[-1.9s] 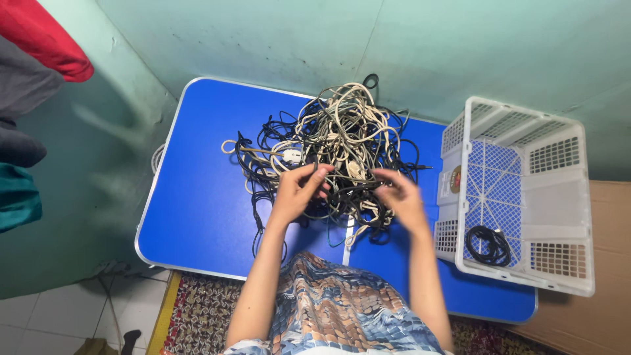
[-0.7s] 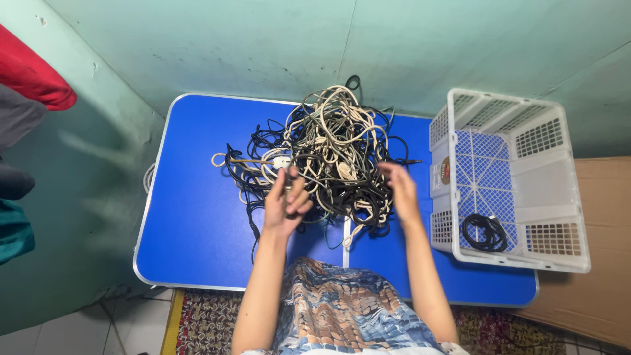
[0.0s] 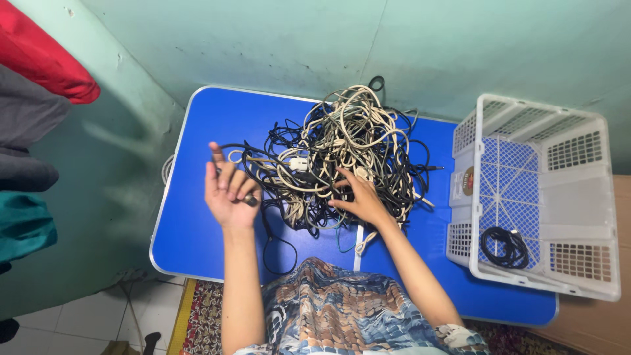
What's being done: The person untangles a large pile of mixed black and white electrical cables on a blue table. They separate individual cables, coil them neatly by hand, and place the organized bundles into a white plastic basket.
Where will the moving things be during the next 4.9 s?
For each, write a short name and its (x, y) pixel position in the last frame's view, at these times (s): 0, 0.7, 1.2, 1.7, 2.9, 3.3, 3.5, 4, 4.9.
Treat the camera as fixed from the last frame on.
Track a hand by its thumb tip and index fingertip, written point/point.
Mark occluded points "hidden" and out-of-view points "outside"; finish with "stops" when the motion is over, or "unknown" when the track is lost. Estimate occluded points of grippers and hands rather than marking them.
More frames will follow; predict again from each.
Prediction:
long dark grey cable: (301, 185) (337, 184) (382, 193) (344, 180) (324, 179) (321, 177) (333, 180) (327, 182) (357, 198)
left hand: (208, 163)/(211, 147) (218, 141)/(204, 135) (333, 180)/(329, 193) (284, 145)/(292, 155) (271, 148)/(277, 161) (246, 136)/(267, 121) (309, 153)/(276, 130) (267, 142)/(290, 131) (344, 203)/(333, 211)
right hand: (331, 203)/(338, 166) (425, 204)/(424, 196) (467, 170)/(466, 165) (394, 178)/(393, 177) (362, 206)/(356, 206) (367, 210)/(364, 201) (360, 203)/(351, 200) (370, 201)/(362, 203) (396, 173)/(397, 173)

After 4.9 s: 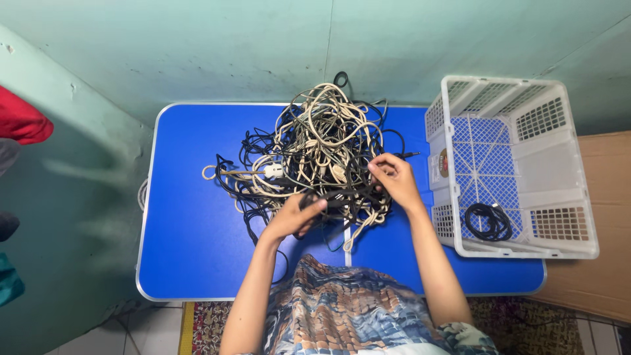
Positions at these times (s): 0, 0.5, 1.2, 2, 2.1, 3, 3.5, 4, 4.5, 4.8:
long dark grey cable: (335, 197) (320, 195) (308, 196) (299, 186) (302, 191) (301, 174) (311, 173) (332, 192) (287, 181) (280, 166)
left hand: (323, 204)/(314, 214) (326, 188)/(322, 200) (240, 177)/(247, 184) (297, 174)/(303, 187) (304, 187)/(305, 203) (268, 147)/(272, 162) (312, 148)/(319, 169) (327, 183)/(321, 208) (245, 151)/(255, 172) (228, 142)/(243, 150)
right hand: (370, 167)/(372, 167) (328, 211)/(332, 206) (423, 167)/(420, 173) (345, 189)/(335, 191) (367, 176)/(356, 171) (350, 204)/(346, 197) (344, 216)/(340, 205) (354, 183)/(347, 174) (372, 190)/(373, 194) (353, 211)/(354, 206)

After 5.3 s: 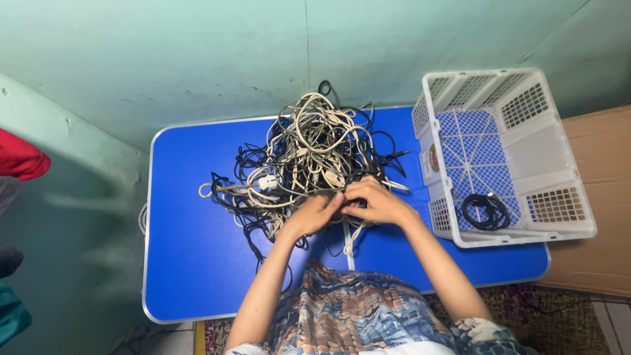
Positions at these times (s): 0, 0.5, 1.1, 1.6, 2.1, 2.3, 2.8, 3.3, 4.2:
long dark grey cable: (330, 205) (320, 205) (320, 179) (305, 200) (274, 206) (267, 205) (305, 202) (313, 210) (229, 197)
left hand: (340, 196)/(324, 219) (323, 201)/(325, 218) (274, 183)/(288, 186) (185, 199)/(197, 197) (213, 194)/(229, 196) (237, 192)/(253, 197) (313, 195)/(325, 207) (286, 184)/(294, 201) (179, 183)/(178, 174)
right hand: (344, 215)/(346, 207) (356, 193)/(349, 199) (411, 156)/(407, 170) (497, 156)/(483, 168) (398, 181)/(403, 185) (392, 170)/(426, 156) (330, 194)/(316, 177) (370, 190)/(345, 203) (414, 175)/(414, 181)

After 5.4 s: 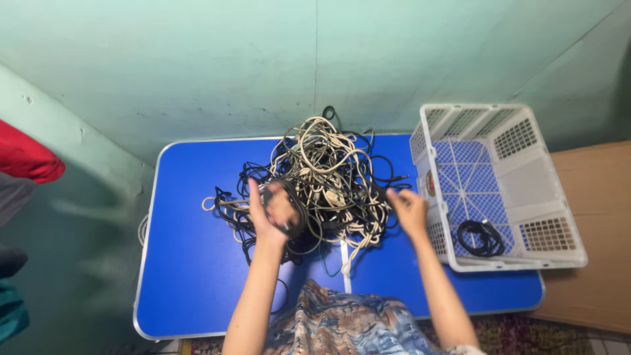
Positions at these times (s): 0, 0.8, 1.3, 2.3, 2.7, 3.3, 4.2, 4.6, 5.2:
long dark grey cable: (286, 207) (246, 194) (295, 218) (302, 213) (232, 198) (288, 207) (292, 174) (343, 216) (291, 187)
left hand: (250, 182)/(271, 193) (214, 187)/(223, 182) (272, 180)/(295, 180) (291, 180)/(296, 197) (206, 161)/(215, 173) (297, 179)/(301, 205) (304, 155)/(311, 168) (341, 190)/(349, 215) (262, 155)/(274, 165)
right hand: (388, 191)/(396, 206) (360, 258)/(373, 262) (380, 234)/(385, 232) (353, 202)/(349, 224) (413, 201)/(412, 199) (434, 209)/(431, 211) (359, 241)/(359, 234) (365, 202)/(365, 186) (372, 213)/(369, 205)

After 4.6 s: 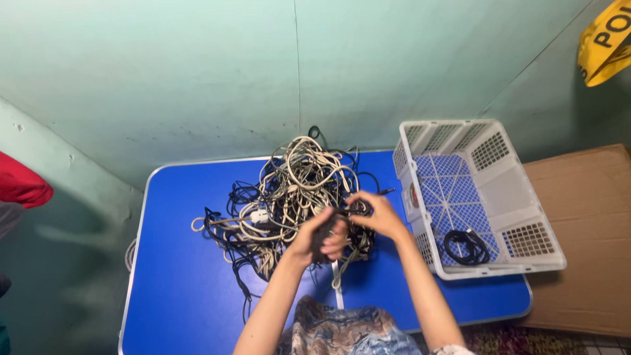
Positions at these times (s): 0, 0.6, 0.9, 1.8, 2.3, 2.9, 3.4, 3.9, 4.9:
long dark grey cable: (330, 232) (279, 205) (273, 195) (304, 227) (261, 231) (240, 227) (283, 223) (315, 258) (206, 199)
left hand: (327, 206)/(336, 230) (249, 175)/(261, 184) (240, 177)/(259, 178) (321, 221)/(317, 231) (294, 241)/(280, 235) (265, 226)/(258, 230) (297, 225)/(299, 231) (323, 265)/(325, 272) (168, 188)/(178, 179)
right hand: (352, 217)/(351, 202) (360, 228)/(357, 221) (356, 224)/(346, 229) (341, 235)/(333, 216) (394, 199)/(400, 211) (397, 185)/(403, 189) (327, 203)/(301, 218) (376, 173)/(379, 175) (404, 242)/(404, 239)

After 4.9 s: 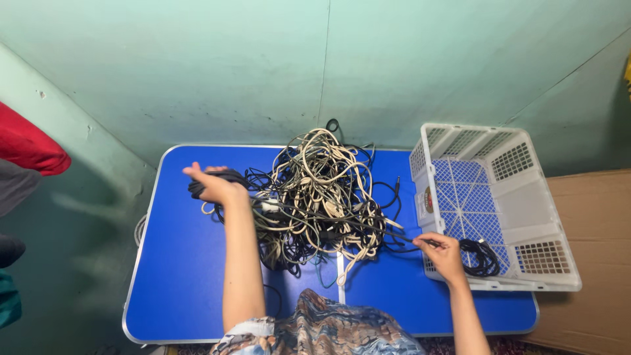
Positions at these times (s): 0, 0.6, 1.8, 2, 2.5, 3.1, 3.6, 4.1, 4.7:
long dark grey cable: (222, 183) (322, 255) (269, 202) (264, 194) (326, 244) (199, 204) (315, 260) (286, 204) (335, 233)
left hand: (186, 170)/(196, 161) (331, 229)/(344, 273) (234, 176)/(257, 182) (257, 172)/(272, 178) (302, 223)/(332, 244) (140, 197)/(170, 186) (310, 223)/(331, 283) (296, 183)/(297, 190) (322, 223)/(326, 232)
right hand: (417, 242)/(416, 239) (427, 163)/(424, 166) (365, 233)/(371, 233) (368, 254)/(366, 244) (388, 212)/(350, 212) (441, 235)/(434, 238) (422, 167)/(418, 169) (360, 258)/(356, 249) (367, 219)/(335, 216)

